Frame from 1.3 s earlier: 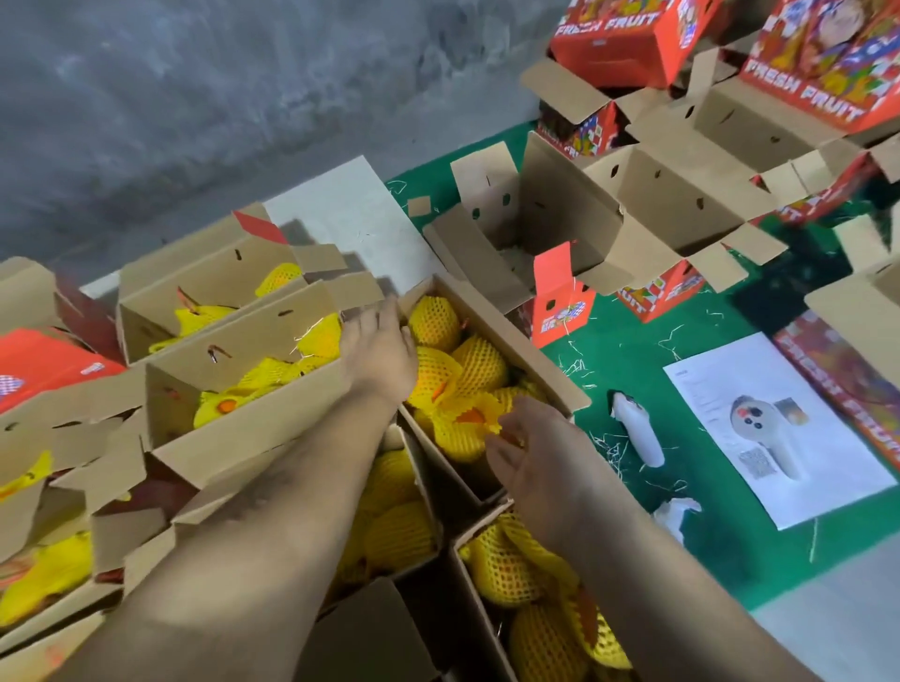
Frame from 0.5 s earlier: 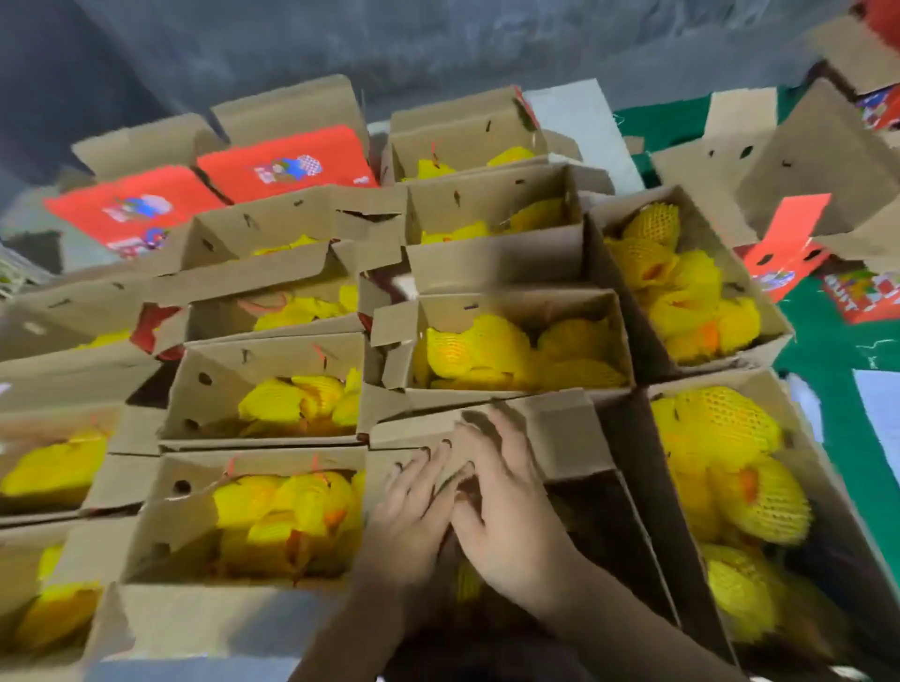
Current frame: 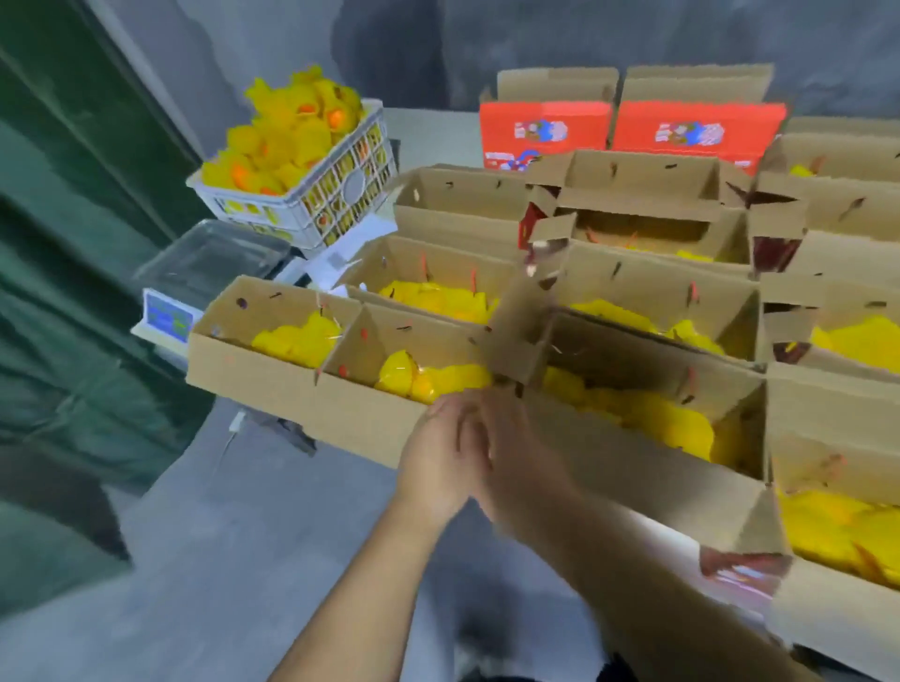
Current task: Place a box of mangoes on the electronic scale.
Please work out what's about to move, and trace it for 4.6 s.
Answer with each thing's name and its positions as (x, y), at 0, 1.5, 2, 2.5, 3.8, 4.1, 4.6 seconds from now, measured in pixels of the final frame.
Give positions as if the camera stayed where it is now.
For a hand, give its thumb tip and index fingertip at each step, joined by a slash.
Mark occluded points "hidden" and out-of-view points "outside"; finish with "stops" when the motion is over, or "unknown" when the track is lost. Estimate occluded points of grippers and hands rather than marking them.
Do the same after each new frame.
open cardboard box of mangoes: (274, 345) (230, 330) (186, 323) (116, 217) (165, 210) stops
left hand: (471, 424)/(487, 413) (211, 315)/(231, 305) (167, 291)/(190, 282) (76, 191)/(95, 189) (112, 165)/(132, 162) (125, 219)/(133, 206) (81, 187)/(90, 182)
right hand: (468, 430)/(468, 390) (259, 338)/(288, 317) (264, 342)/(284, 323) unknown

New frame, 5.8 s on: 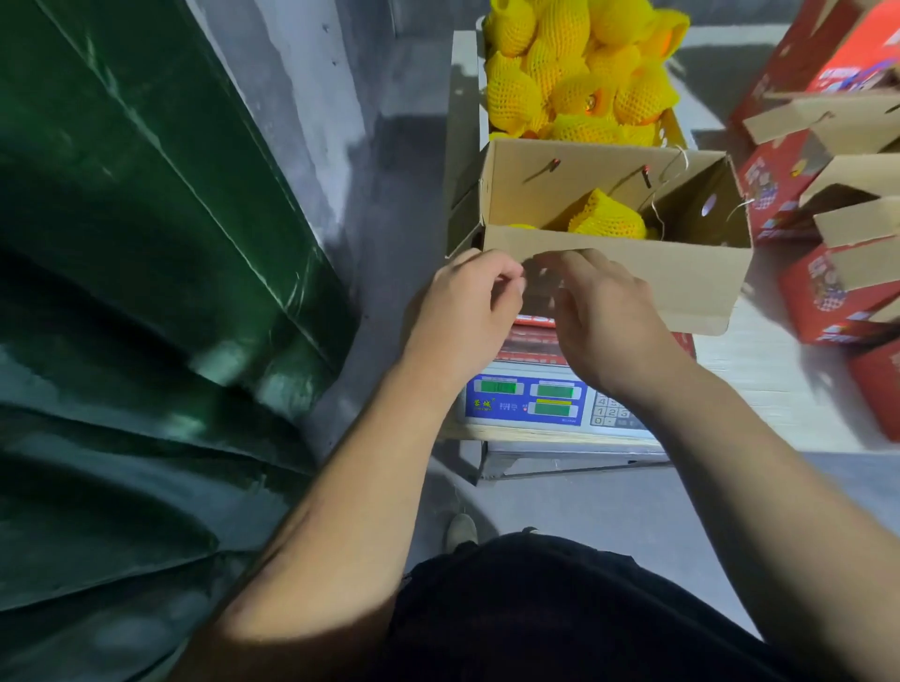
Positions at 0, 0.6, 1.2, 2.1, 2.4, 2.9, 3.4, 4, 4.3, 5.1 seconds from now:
mango in yellow foam net: (584, 131) (584, 131) (584, 131) (580, 72) (588, 59) (566, 138) (612, 238) stops
mango in yellow foam net: (582, 97) (582, 97) (582, 97) (582, 97) (582, 97) (570, 122) (595, 100) (585, 238) stops
left hand: (512, 278)/(518, 276) (526, 271)/(533, 266) (560, 209)/(569, 202) (591, 87)/(569, 65) outside/(571, 37) (611, 80)/(549, 105) (604, 57)/(580, 74) (605, 156)/(592, 127) (564, 186)/(565, 172) (552, 222)/(553, 204)
right hand: (563, 297)/(536, 265) (550, 296)/(535, 258) (584, 235)/(571, 198) (564, 82)/(573, 79) (590, 43)/(575, 17) (560, 117)/(602, 95) (636, 38)/(632, 15) (600, 156)/(626, 104) (571, 199)/(564, 167) (558, 226)/(545, 198)

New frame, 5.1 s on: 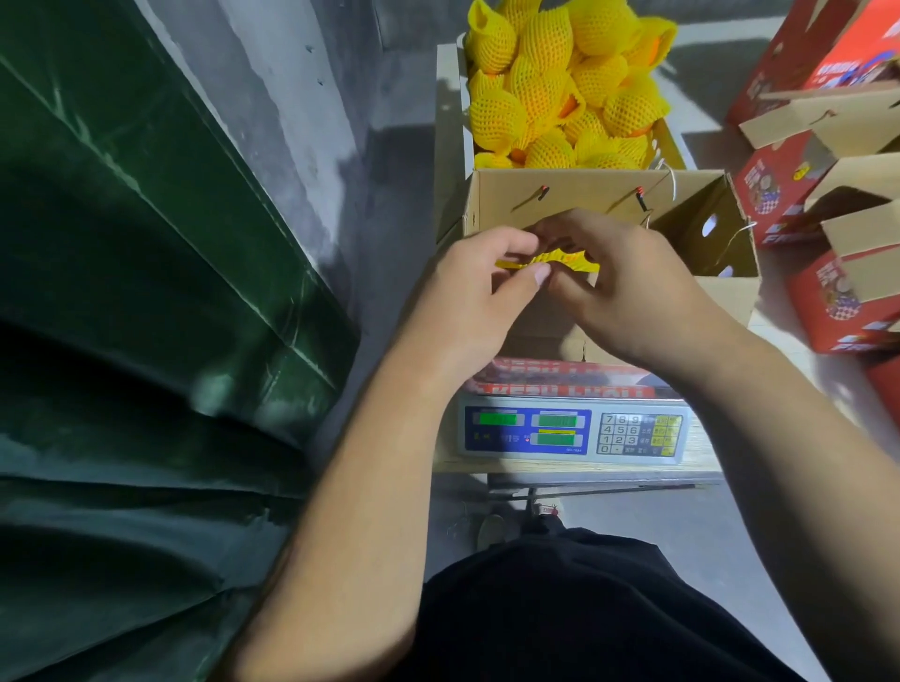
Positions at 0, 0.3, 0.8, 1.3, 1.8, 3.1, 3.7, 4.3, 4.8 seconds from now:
mango in yellow foam net: (607, 155) (607, 155) (607, 155) (607, 155) (592, 169) (577, 191) (580, 170) hidden hidden
mango in yellow foam net: (634, 107) (634, 107) (634, 107) (634, 107) (634, 107) (627, 111) (747, 60) (609, 184) (544, 262)
left hand: (539, 265)/(540, 242) (528, 273)/(532, 249) (530, 262)/(537, 238) (565, 207)/(583, 191) (589, 198)/(597, 186) (615, 210)/(551, 157) (634, 145)/(561, 140) (617, 187)/(601, 168) (480, 264)/(478, 246)
right hand: (546, 268)/(531, 237) (541, 273)/(525, 240) (540, 267)/(526, 234) (590, 203)/(573, 182) (584, 192)/(605, 163) (636, 141)/(644, 95) (746, 91)/(756, 27) (635, 150)/(607, 166) (551, 266)/(551, 229)

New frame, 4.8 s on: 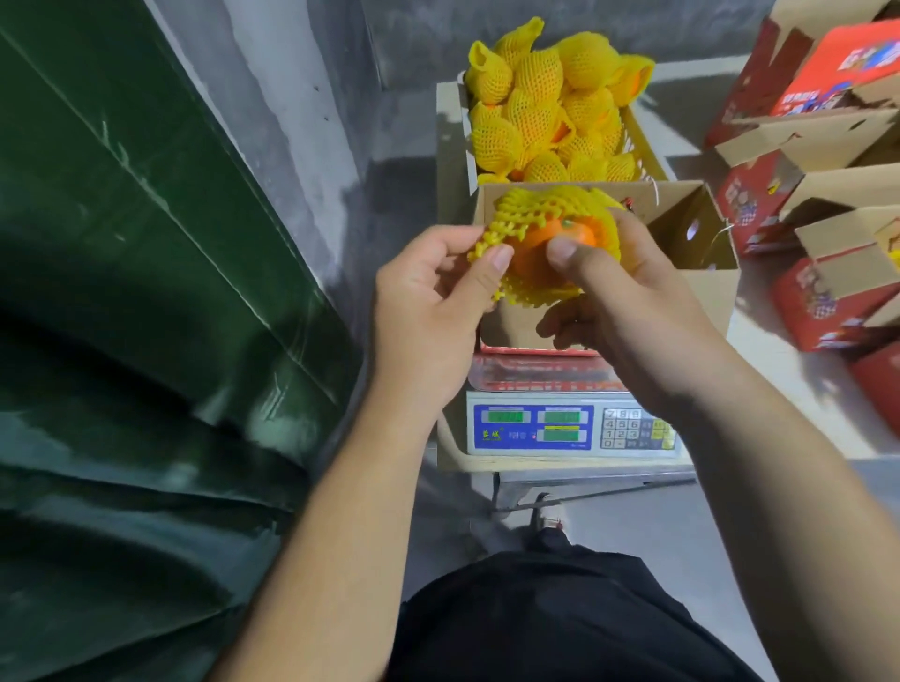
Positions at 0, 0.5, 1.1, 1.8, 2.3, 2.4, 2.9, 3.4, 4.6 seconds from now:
mango in yellow foam net: (551, 245) (586, 244) (563, 265) (569, 266) (572, 205) (553, 192) (601, 226) stops
left hand: (499, 245)/(496, 230) (530, 260)/(537, 226) (542, 292)/(522, 257) (524, 321)/(511, 243) (512, 317)/(509, 282) (512, 310)/(511, 277) (495, 296)/(497, 289) (503, 299)/(517, 284) (593, 158)/(610, 148)
right hand: (560, 239)/(556, 218) (563, 256)/(602, 201) (569, 239)/(561, 224) (525, 285)/(556, 221) (524, 223)/(579, 174) (512, 218)/(566, 160) (506, 281)/(509, 228) (511, 286)/(511, 249) (613, 144)/(597, 142)

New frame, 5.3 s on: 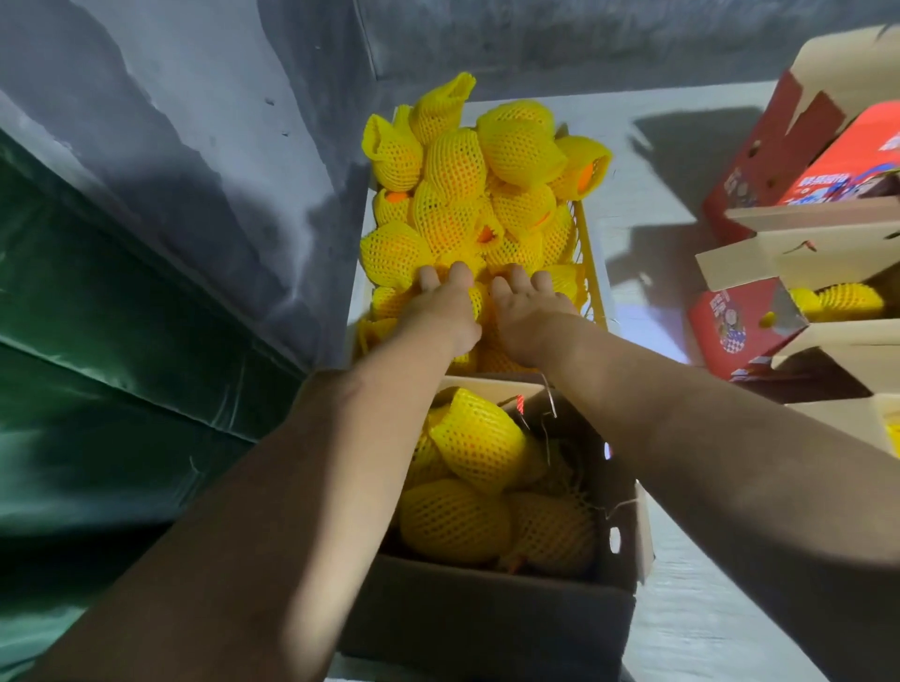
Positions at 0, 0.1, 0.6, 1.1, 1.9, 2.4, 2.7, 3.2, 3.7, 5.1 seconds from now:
mango in yellow foam net: (458, 281) (460, 282) (425, 269) (367, 451) (169, 664) (203, 645) (242, 625) (315, 578) (349, 489) (365, 439)
mango in yellow foam net: (523, 295) (524, 297) (502, 309) (573, 477) (312, 555) (351, 519) (386, 486) (531, 531) stops
left hand: (471, 326)/(465, 285) (474, 327)/(464, 285) (462, 292)/(405, 245) (380, 492)/(336, 404) outside outside outside (111, 652)/(141, 659) (147, 642)/(150, 612) (166, 680)/outside
right hand: (507, 324)/(499, 289) (507, 323)/(497, 281) (476, 341)/(492, 264) (506, 504)/(570, 470) outside outside (147, 664)/(136, 676) (203, 622)/(243, 574) (197, 583)/(254, 552) outside/(202, 621)

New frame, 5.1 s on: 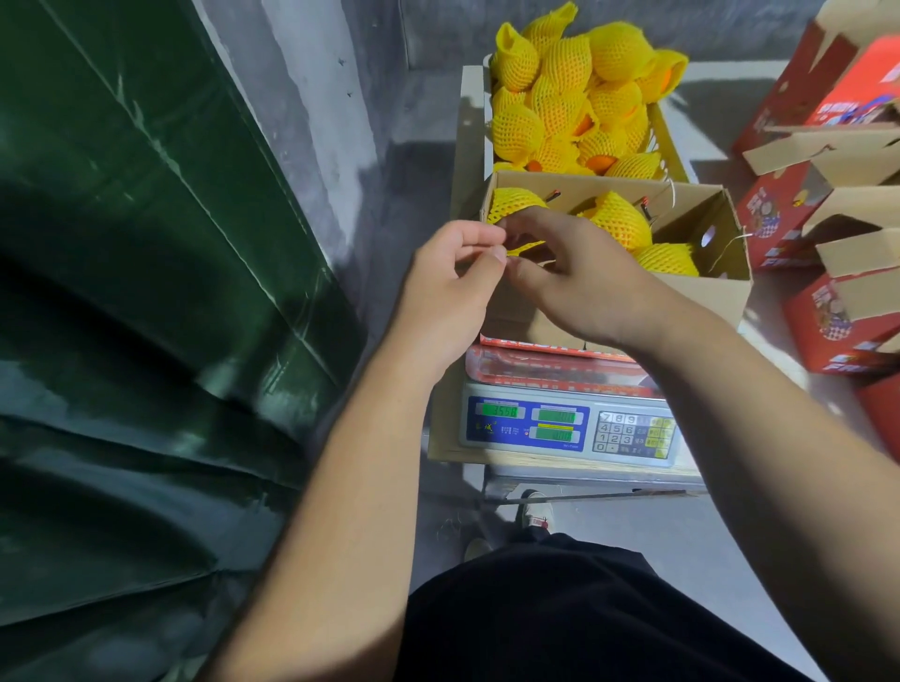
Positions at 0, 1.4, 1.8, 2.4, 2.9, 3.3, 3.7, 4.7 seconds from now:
mango in yellow foam net: (517, 132) (520, 141) (529, 133) (678, 220) (678, 238) stops
mango in yellow foam net: (633, 167) (631, 169) (630, 171) (646, 142) (662, 108) (577, 128) (528, 148) (536, 218)
left hand: (494, 247)/(506, 230) (543, 158)/(511, 115) (565, 136)/(518, 109) (723, 193)/(692, 142) (625, 169)/(601, 154) (568, 182)/(534, 161) (512, 199)/(471, 173) (522, 227)/(521, 227)
right hand: (510, 260)/(497, 237) (630, 184)/(640, 158) (615, 195)/(636, 161) (625, 163)/(644, 142) (635, 135)/(647, 111) (547, 129)/(559, 122) (494, 181)/(510, 125) (522, 255)/(530, 204)

